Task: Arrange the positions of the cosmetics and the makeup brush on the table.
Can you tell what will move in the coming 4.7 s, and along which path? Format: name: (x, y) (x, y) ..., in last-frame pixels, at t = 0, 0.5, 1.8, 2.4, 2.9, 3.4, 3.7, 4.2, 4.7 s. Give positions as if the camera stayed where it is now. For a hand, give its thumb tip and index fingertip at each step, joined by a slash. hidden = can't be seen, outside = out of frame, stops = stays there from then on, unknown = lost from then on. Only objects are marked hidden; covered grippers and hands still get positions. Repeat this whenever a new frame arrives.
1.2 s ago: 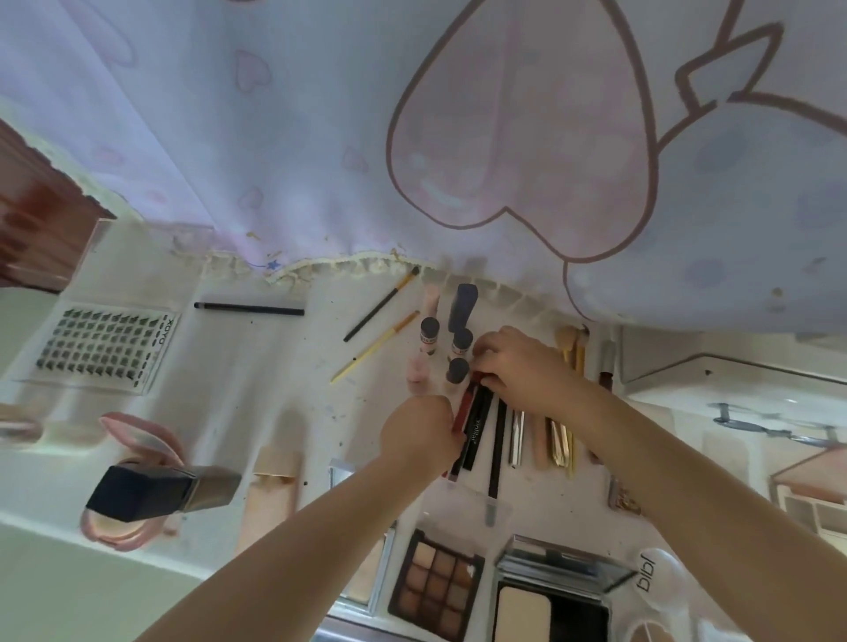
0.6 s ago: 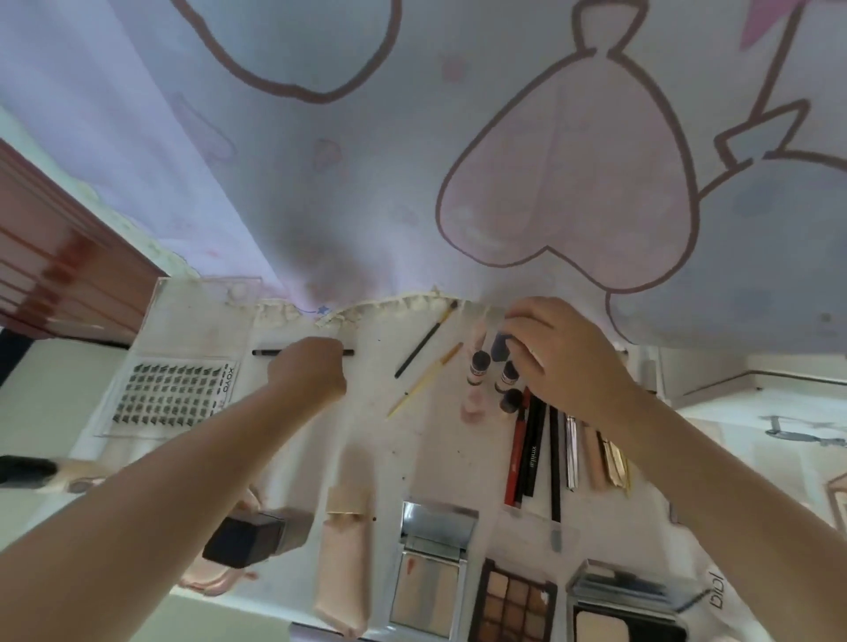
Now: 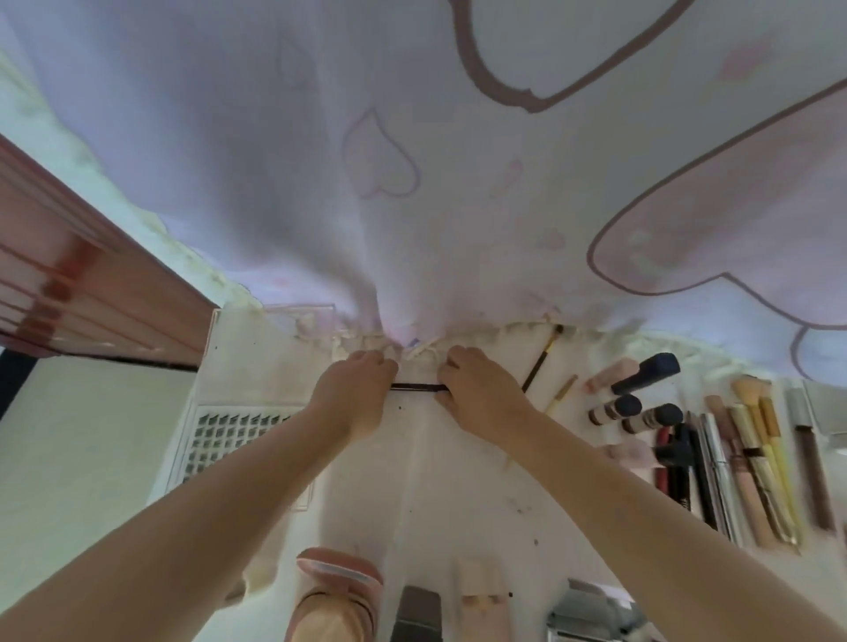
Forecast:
slim black makeup pencil: (418, 388) (534, 375) (802, 488) (671, 478) (650, 483) (657, 486) stops
pair of thin makeup brushes, black and yellow: (545, 377) (545, 377) (545, 377) (545, 377) (545, 377) (545, 377) (554, 380) (640, 403) (792, 437)
left hand: (372, 377)/(386, 366) (505, 365)/(450, 375) (789, 478)/(655, 489) (654, 492)/(630, 482) (640, 504)/(626, 518) (542, 436)/(529, 416) (527, 406)/(522, 391) (621, 419)/(618, 433) (804, 466)/(769, 459)
right hand: (436, 385)/(441, 375) (556, 374)/(579, 392) (843, 479)/(822, 488) (693, 444)/(665, 434) (658, 434)/(638, 388) (683, 424)/(658, 402) (718, 448)/(694, 434) (806, 485)/(780, 469) outside

